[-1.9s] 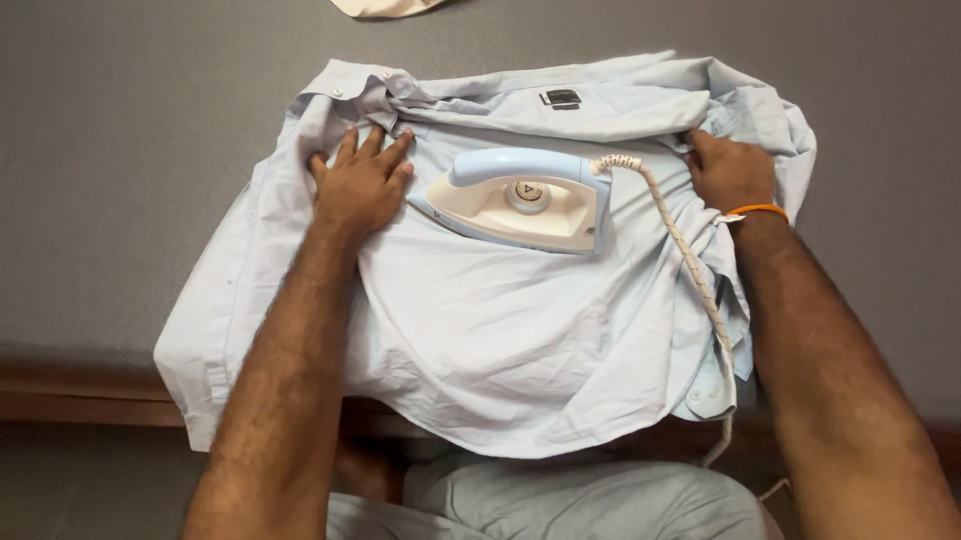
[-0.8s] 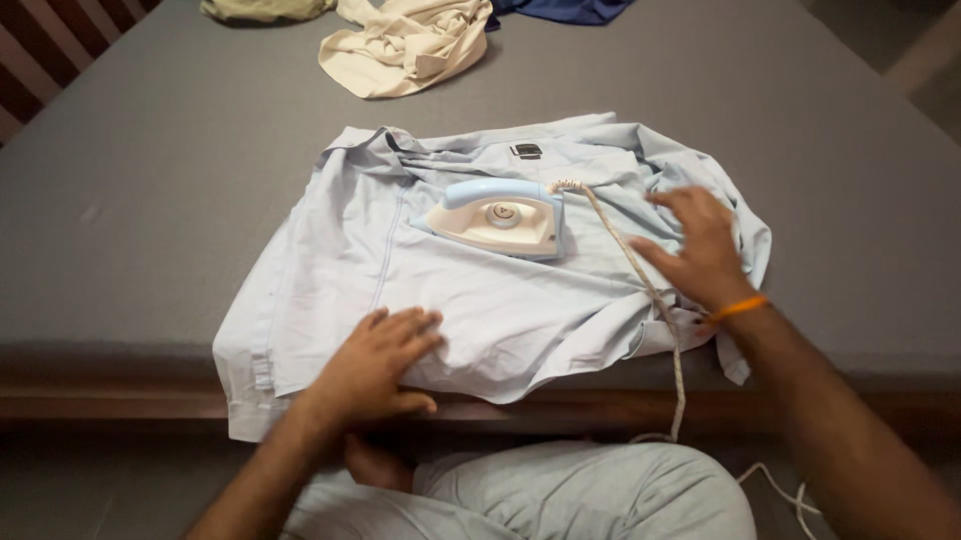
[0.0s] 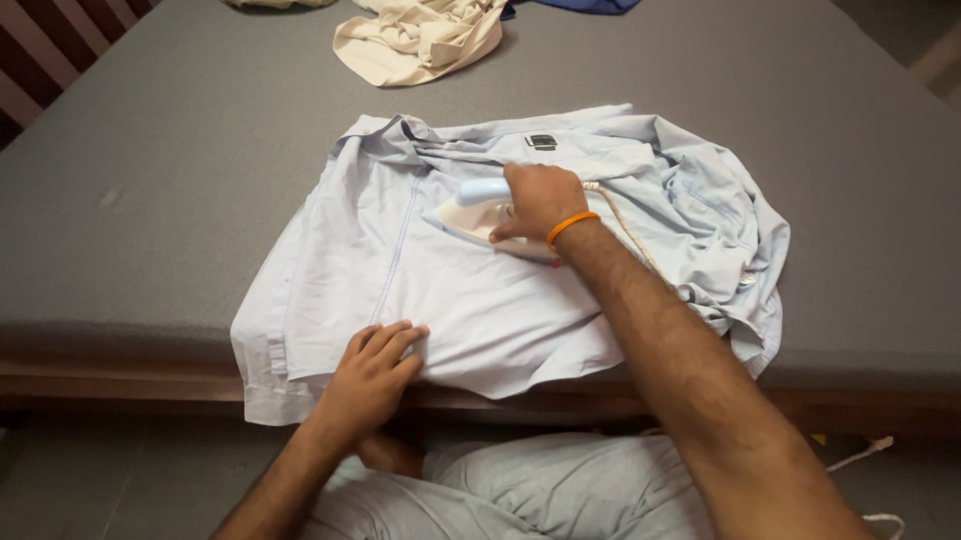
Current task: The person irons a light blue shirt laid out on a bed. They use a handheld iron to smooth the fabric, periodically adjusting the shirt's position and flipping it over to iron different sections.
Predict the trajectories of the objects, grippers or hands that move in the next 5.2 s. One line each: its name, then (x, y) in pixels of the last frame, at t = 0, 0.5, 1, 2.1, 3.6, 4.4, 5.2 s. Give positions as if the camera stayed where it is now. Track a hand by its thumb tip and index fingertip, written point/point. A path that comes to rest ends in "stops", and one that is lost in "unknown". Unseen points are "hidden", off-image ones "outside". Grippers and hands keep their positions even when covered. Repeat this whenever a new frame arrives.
blue and white clothes iron: (505, 219) (491, 257) (514, 215) (645, 261) (492, 212) (555, 261) (493, 240)
left hand: (404, 373)/(412, 365) (402, 314)/(407, 285) (388, 261)/(376, 229) (402, 245)/(379, 215) (401, 261)/(378, 220) (394, 267)/(380, 227) (380, 255)/(374, 228)
right hand: (497, 241)/(517, 192) (488, 283)/(490, 214) (497, 243)/(514, 186) (621, 270)/(649, 230) (485, 219)/(512, 190) (544, 270)/(573, 236) (486, 250)/(510, 214)

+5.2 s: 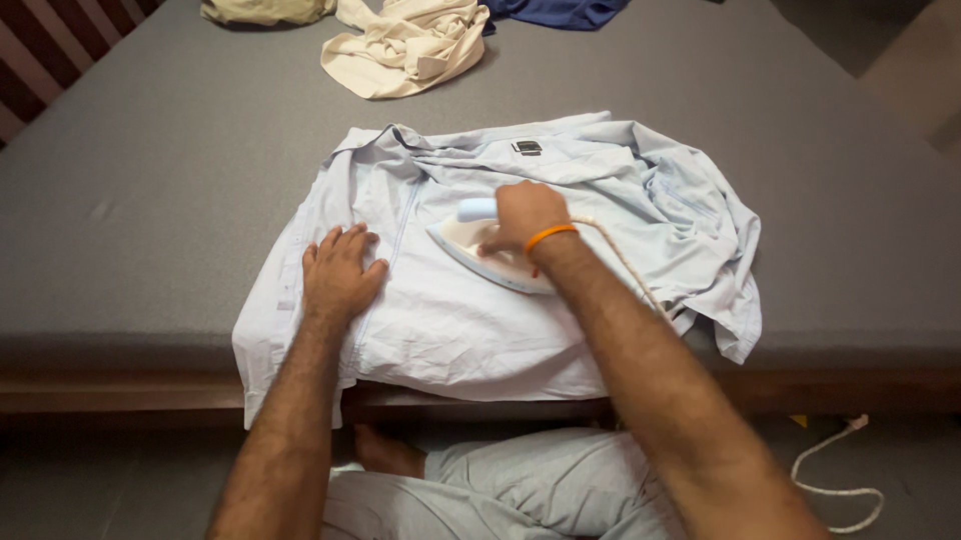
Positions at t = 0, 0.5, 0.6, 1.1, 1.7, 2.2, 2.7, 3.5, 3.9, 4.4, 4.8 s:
blue and white clothes iron: (497, 246) (510, 267) (544, 265) (627, 267) (620, 266) (617, 263) (588, 263) (574, 269) (626, 265) (462, 288) (523, 277)
right hand: (486, 255)/(508, 218) (506, 283)/(523, 234) (534, 279)/(555, 232) (615, 275)/(646, 226) (612, 277)/(623, 211) (608, 272)/(620, 210) (577, 273)/(590, 218) (565, 281)/(582, 222) (611, 274)/(639, 224) (456, 306)/(464, 246) (513, 290)/(526, 231)

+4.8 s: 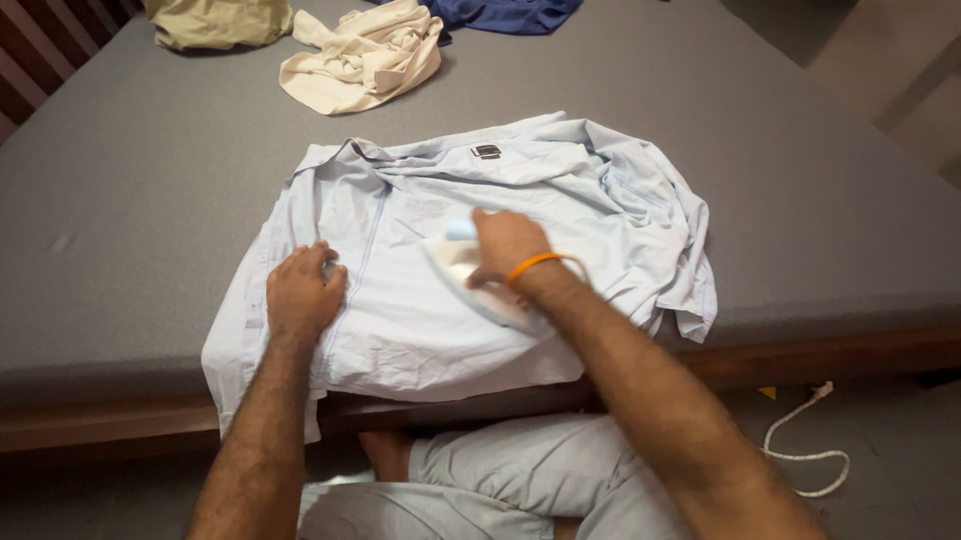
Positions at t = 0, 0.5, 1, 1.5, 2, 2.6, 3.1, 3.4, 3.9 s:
blue and white clothes iron: (483, 274) (589, 260) (453, 277) (441, 282) (587, 255) (481, 274) (422, 292) (507, 266) (585, 258)
right hand: (474, 288)/(483, 229) (574, 268)/(599, 221) (443, 294)/(451, 233) (431, 295)/(443, 239) (569, 261)/(595, 214) (467, 289)/(482, 232) (412, 309)/(422, 254) (494, 276)/(510, 224) (570, 261)/(600, 218)

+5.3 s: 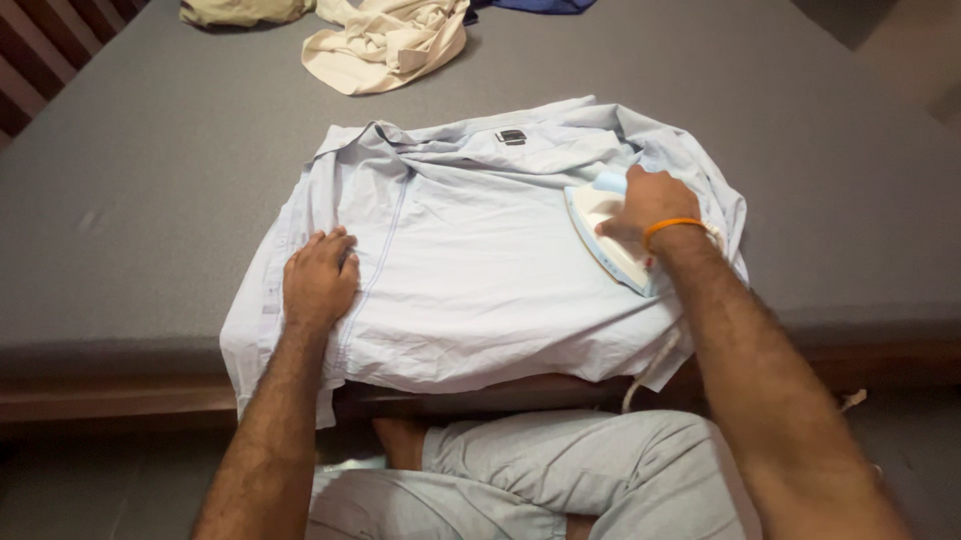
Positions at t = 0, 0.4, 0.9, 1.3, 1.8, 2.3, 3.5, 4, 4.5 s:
blue and white clothes iron: (619, 229) (594, 255) (420, 297) (506, 286) (589, 271) (430, 293) (622, 236) stops
left hand: (352, 259)/(351, 240) (352, 259)/(351, 240) (346, 247)/(350, 240) (358, 252)/(351, 240) (360, 256)/(350, 239) (346, 242)/(345, 235) (355, 263)/(343, 245) (308, 249)/(272, 235) (469, 270)/(457, 229)
right hand: (597, 234)/(629, 190) (587, 263)/(601, 210) (423, 321)/(426, 262) (498, 299)/(511, 241) (580, 283)/(600, 230) (425, 306)/(433, 249) (609, 241)/(640, 192) stops

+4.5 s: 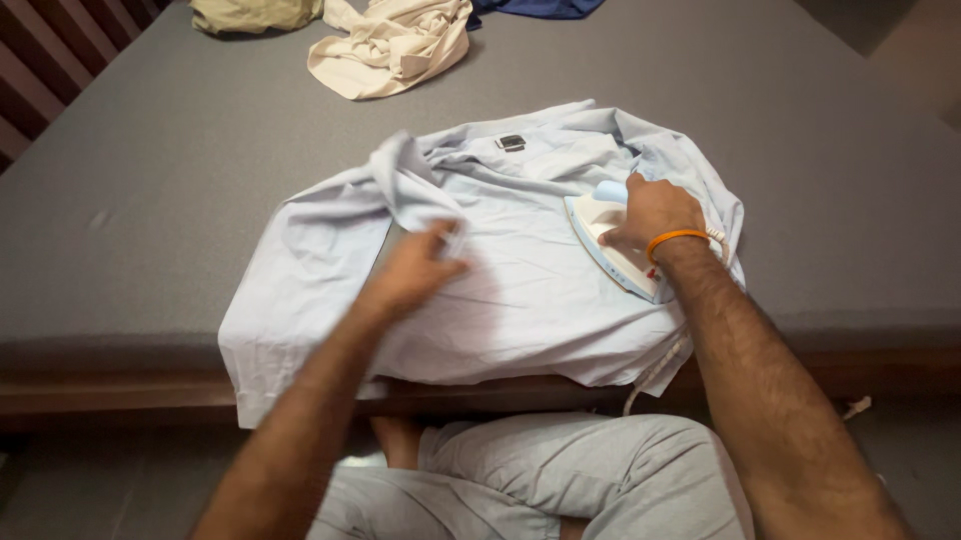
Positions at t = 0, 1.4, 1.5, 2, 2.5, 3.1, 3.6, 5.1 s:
light blue shirt: (478, 258) (497, 269) (496, 268) (497, 267) (503, 266) (503, 265) (493, 263) (489, 267)
left hand: (465, 269)/(454, 229) (423, 174)/(416, 164) (414, 172)/(411, 154) (433, 99)/(436, 74) (523, 154)/(514, 136) (441, 231)/(430, 203) (399, 202)/(380, 170) (401, 216)/(371, 176)
right hand: (604, 245)/(637, 198) (601, 252)/(633, 206) (601, 251)/(632, 206) (600, 252)/(632, 205) (600, 251)/(634, 204) (600, 247)/(633, 199) (595, 248)/(628, 199) (459, 228)/(477, 179)

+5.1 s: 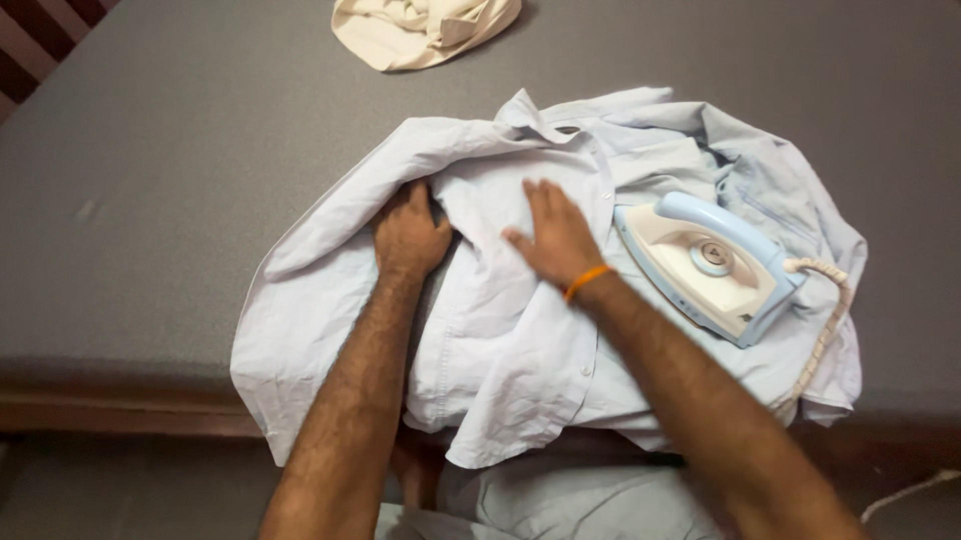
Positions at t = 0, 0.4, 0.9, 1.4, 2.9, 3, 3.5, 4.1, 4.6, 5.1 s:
light blue shirt: (548, 278) (551, 275) (555, 271) (556, 259) stops
left hand: (447, 215)/(416, 170) (434, 176)/(424, 140) (443, 222)/(431, 204) (460, 274)/(446, 277) (474, 297)/(448, 301) stops
right hand: (511, 231)/(532, 177) (512, 255)/(542, 201) (501, 268)/(536, 203) (541, 286)/(551, 230) (579, 299)/(590, 264) (582, 300)/(588, 265) (626, 277)/(619, 257) (611, 383)/(614, 334) (617, 369)/(605, 349) (683, 350)/(672, 338)

